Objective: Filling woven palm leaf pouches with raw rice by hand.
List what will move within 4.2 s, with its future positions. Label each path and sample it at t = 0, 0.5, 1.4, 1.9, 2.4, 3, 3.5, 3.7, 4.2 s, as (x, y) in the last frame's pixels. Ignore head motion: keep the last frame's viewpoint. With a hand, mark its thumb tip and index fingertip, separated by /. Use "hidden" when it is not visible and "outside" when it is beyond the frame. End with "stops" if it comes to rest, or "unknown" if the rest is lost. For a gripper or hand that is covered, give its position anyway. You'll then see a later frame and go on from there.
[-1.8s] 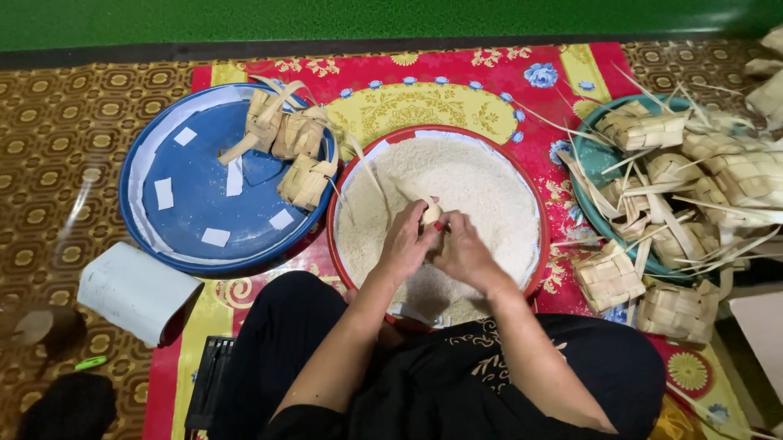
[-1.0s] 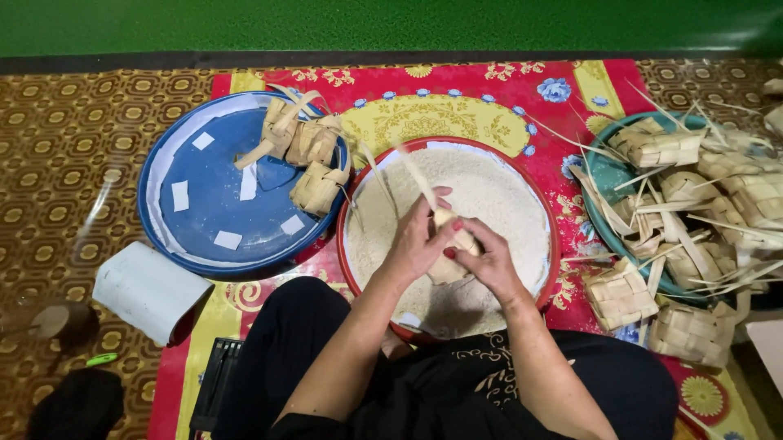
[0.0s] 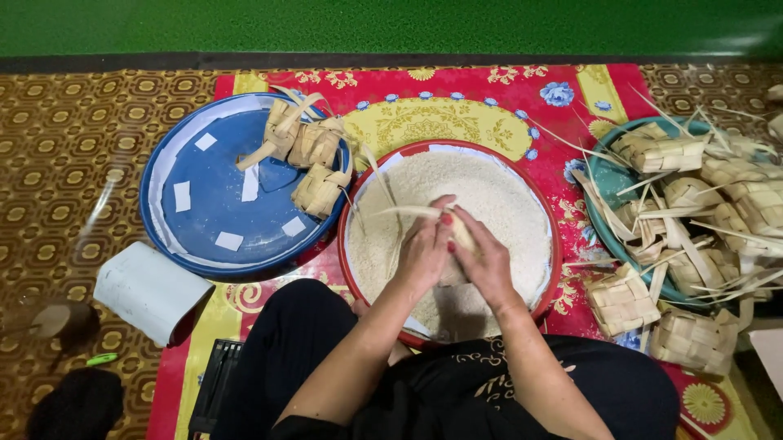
woven palm leaf pouch: (455, 242) (462, 250) (470, 237) (471, 243) (480, 259) (461, 264) (455, 239) (458, 241) (454, 236)
left hand: (452, 217)/(458, 195) (493, 208)/(469, 159) (493, 226)/(501, 180) (482, 214)/(498, 165) (474, 217)/(478, 215) (476, 219)/(463, 201) (453, 233)/(438, 213) (455, 236)/(443, 212) (466, 245)/(449, 208)
right hand: (450, 245)/(456, 208) (468, 235)/(474, 207) (498, 225)/(495, 210) (491, 230)/(477, 220) (483, 245)/(469, 248) (478, 242)/(479, 233) (460, 245)/(464, 218) (471, 240)/(467, 225) (468, 228)/(465, 226)

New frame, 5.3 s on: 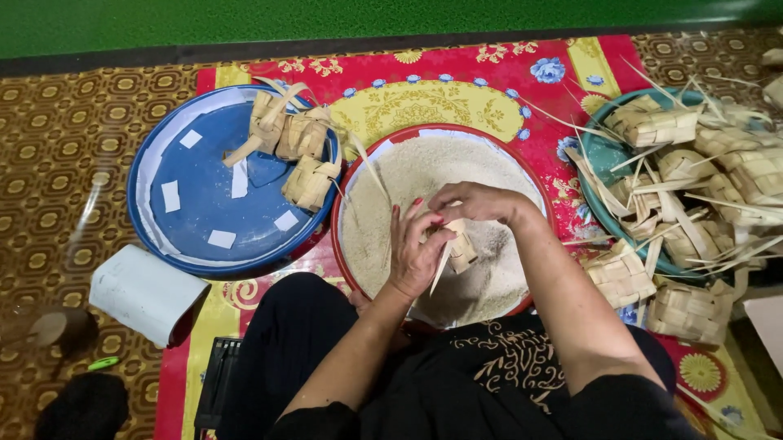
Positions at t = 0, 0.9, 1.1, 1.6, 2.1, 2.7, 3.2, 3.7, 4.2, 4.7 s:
woven palm leaf pouch: (456, 246) (449, 235) (445, 234) (464, 221) (308, 155) (295, 151) (279, 170) stops
woven palm leaf pouch: (619, 276) (619, 276) (619, 276) (619, 276) (619, 276) (619, 276) (628, 274) (560, 231) (454, 215) (453, 215)
left hand: (451, 234)/(452, 235) (439, 223)/(443, 224) (436, 212)/(443, 209) (459, 198)/(462, 186) (277, 129)/(284, 123) (300, 151)/(297, 144) (376, 200)/(343, 162) (498, 225)/(477, 200) (467, 243)/(436, 193) (484, 257)/(442, 184)
right hand: (437, 220)/(432, 216) (438, 184)/(441, 179) (447, 187)/(449, 192) (469, 177)/(464, 163) (497, 209)/(496, 188) (492, 216)/(487, 199) (603, 245)/(644, 212) (583, 247)/(594, 170) (512, 215)/(521, 201) (472, 237)/(475, 212)

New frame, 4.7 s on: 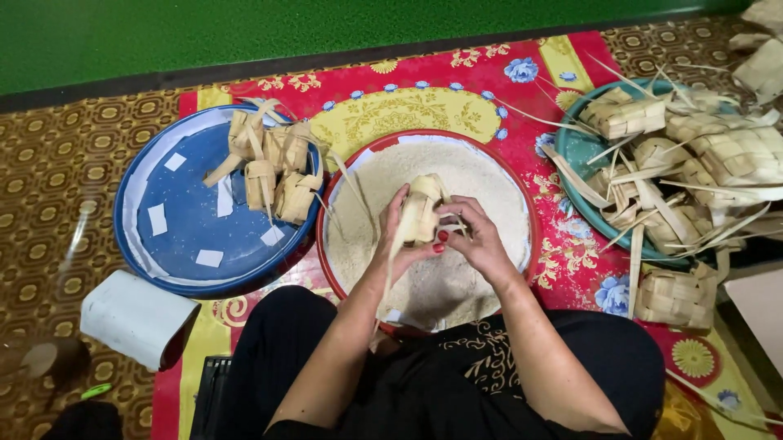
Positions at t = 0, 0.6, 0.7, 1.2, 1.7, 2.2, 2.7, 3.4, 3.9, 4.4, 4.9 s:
woven palm leaf pouch: (420, 214) (427, 226) (429, 226) (422, 228) (422, 234) (418, 229) (418, 229) (373, 200) (415, 227) stops
left hand: (450, 251)/(409, 185) (439, 257)/(427, 202) (440, 261)/(428, 201) (452, 252)/(418, 206) (445, 247)/(432, 207) (439, 241)/(422, 206) (438, 235)/(421, 206) (392, 202)/(371, 170) (437, 238)/(419, 207) stops
right hand: (440, 234)/(442, 209) (445, 219)/(445, 202) (446, 220)/(447, 199) (438, 216)/(432, 208) (499, 204)/(498, 189) (495, 175)/(483, 170) (465, 158)/(451, 162) (496, 197)/(490, 188) (476, 195)/(465, 195) (472, 150)/(456, 161) (472, 224)/(493, 202)

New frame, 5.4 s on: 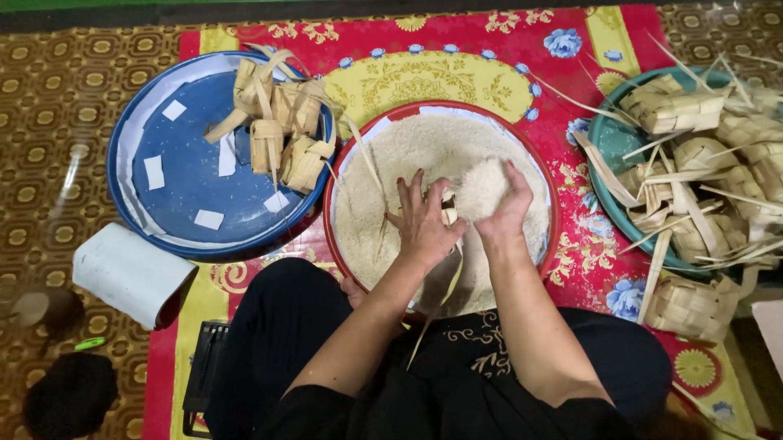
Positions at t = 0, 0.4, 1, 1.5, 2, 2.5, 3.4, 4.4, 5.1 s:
right hand: (512, 166)/(500, 158) (512, 137)/(492, 143) (515, 185)/(495, 176) (524, 125)/(498, 129) (503, 198)/(504, 195) (526, 130)/(508, 133) (505, 192)/(489, 191) (498, 188)/(494, 188) (515, 122)/(495, 135)

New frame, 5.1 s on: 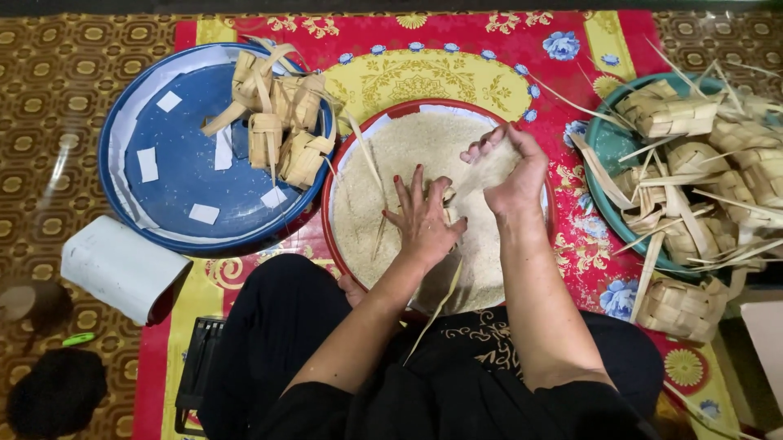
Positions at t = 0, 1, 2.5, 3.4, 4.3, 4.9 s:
right hand: (517, 124)/(498, 136) (530, 119)/(506, 126) (498, 184)/(494, 183) (507, 141)/(488, 147) (553, 245)/(571, 222) (558, 234)/(567, 216)

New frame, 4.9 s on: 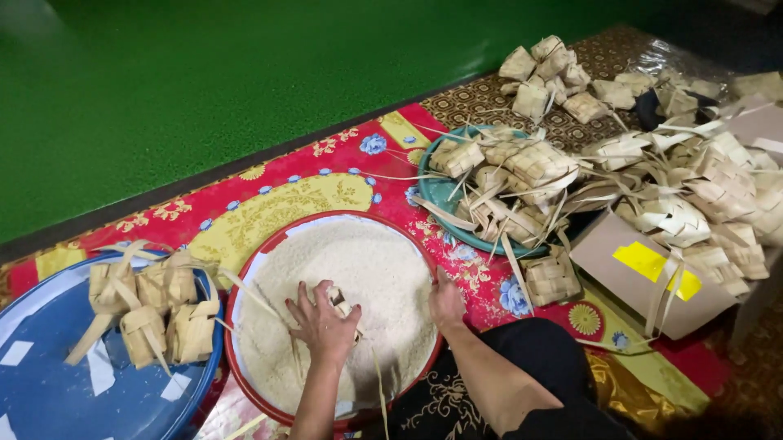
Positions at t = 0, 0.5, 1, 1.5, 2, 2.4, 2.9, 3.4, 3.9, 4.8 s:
woven palm leaf pouch: (336, 307) (323, 310) (327, 319) (329, 318) (348, 379) (321, 315) (311, 315) (323, 307) (315, 319) (317, 327)
red basin of raw rice: (336, 318) (324, 313) (335, 315) (336, 313) (363, 383) (320, 310) (320, 315) (328, 313) (326, 325) (336, 325)
left hand: (359, 307)/(331, 285) (348, 316)/(319, 290) (351, 321)/(323, 300) (351, 317)/(325, 298) (374, 380)/(344, 354) (338, 307)/(307, 293) (331, 308)/(299, 297) (340, 301)/(313, 291) (330, 309)/(301, 303) (334, 324)/(306, 309)
right hand: (436, 285)/(436, 268) (425, 280)/(421, 263) (427, 285)/(424, 270) (437, 292)/(433, 284) (450, 332)/(450, 313) (409, 266)/(406, 250) (405, 274)/(398, 265) (414, 269)/(409, 261) (406, 270)/(398, 257) (343, 332)/(324, 317)

